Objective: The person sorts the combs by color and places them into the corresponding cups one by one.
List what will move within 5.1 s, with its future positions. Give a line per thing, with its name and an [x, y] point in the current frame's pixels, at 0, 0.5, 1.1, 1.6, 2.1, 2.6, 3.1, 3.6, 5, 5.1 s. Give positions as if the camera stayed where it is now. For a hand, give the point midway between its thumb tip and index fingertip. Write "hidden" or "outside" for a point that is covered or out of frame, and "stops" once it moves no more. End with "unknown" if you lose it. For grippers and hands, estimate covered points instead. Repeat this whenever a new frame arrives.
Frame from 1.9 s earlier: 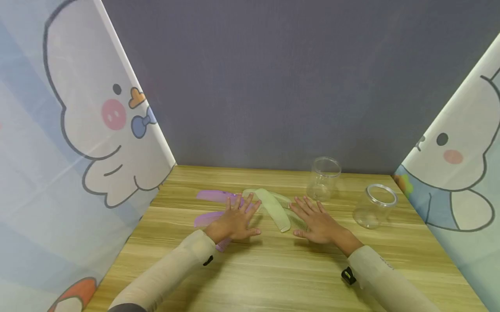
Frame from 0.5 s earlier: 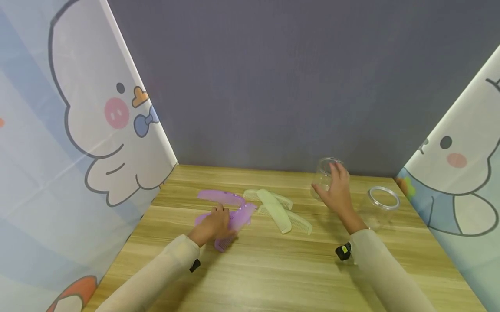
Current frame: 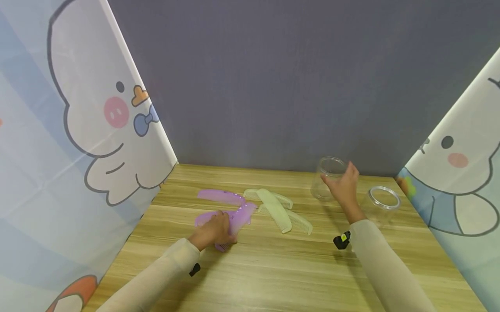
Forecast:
purple comb: [237, 224] [237, 224] [238, 224] [237, 222] [237, 216] [244, 208] [254, 193] [274, 177] [307, 165] [308, 164]
left hand: [229, 237] [227, 239] [225, 241] [225, 241] [223, 232] [227, 223] [238, 206] [258, 186] [295, 167] [296, 164]

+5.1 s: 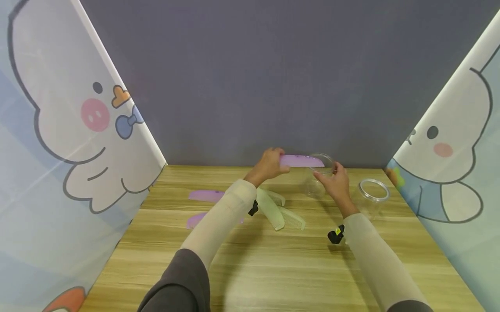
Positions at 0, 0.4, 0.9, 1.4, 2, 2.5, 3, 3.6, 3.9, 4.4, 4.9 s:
purple comb: [298, 160] [305, 160] [315, 172] stops
left hand: [287, 161] [294, 153] [288, 159] [262, 172] [222, 179] [200, 186] [193, 196] [195, 198] [195, 199] stops

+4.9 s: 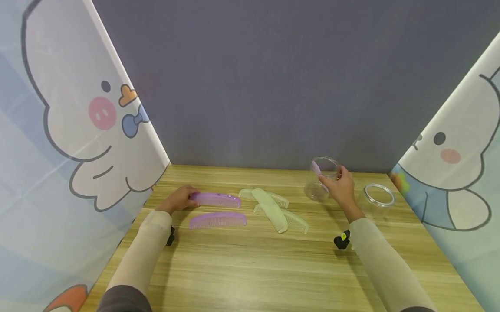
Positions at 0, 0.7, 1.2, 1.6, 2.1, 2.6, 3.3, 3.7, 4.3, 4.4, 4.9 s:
purple comb: [215, 199] [213, 198] [214, 196] [217, 192] [221, 188] [228, 183] [240, 177] [250, 174] [262, 170] [265, 169] [277, 166]
left hand: [196, 202] [193, 199] [193, 200] [196, 195] [199, 190] [206, 185] [218, 179] [230, 175] [242, 171] [245, 171] [258, 170]

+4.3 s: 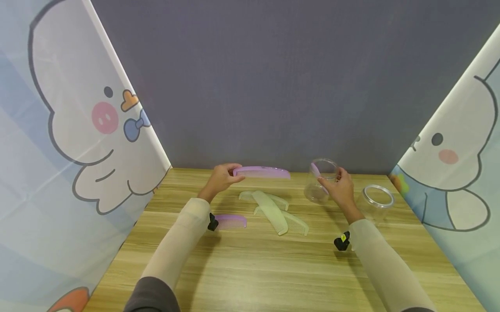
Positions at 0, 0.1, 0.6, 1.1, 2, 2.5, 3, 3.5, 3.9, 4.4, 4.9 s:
purple comb: [262, 172] [264, 171] [276, 168] [287, 168] [299, 165] [305, 164] [318, 173] stops
left hand: [242, 173] [245, 173] [258, 172] [268, 171] [283, 164] [293, 160] [305, 159] [297, 165] [283, 173] [258, 181] [240, 193]

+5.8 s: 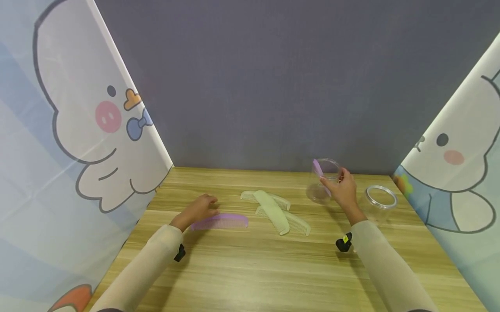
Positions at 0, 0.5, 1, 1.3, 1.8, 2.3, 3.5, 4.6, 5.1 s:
purple wide-tooth comb: [220, 221] [220, 221] [220, 221] [220, 221] [220, 221] [219, 218] [227, 205] [247, 189] [255, 184]
left hand: [215, 209] [207, 218] [201, 229] [200, 230] [200, 228] [199, 226] [209, 209] [229, 189] [238, 184]

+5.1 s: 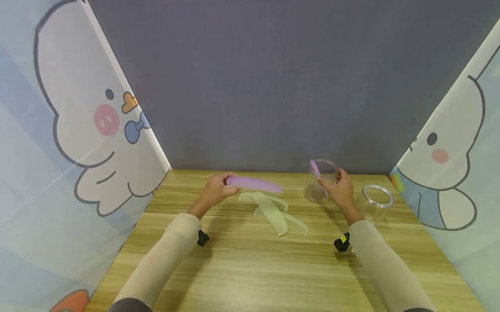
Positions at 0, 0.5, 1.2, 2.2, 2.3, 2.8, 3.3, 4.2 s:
purple wide-tooth comb: [254, 185] [265, 174] [280, 166] [293, 163] [294, 162] [298, 161] [307, 162] [317, 178]
left hand: [236, 185] [248, 175] [264, 167] [279, 162] [280, 161] [286, 156] [299, 152] [288, 159]

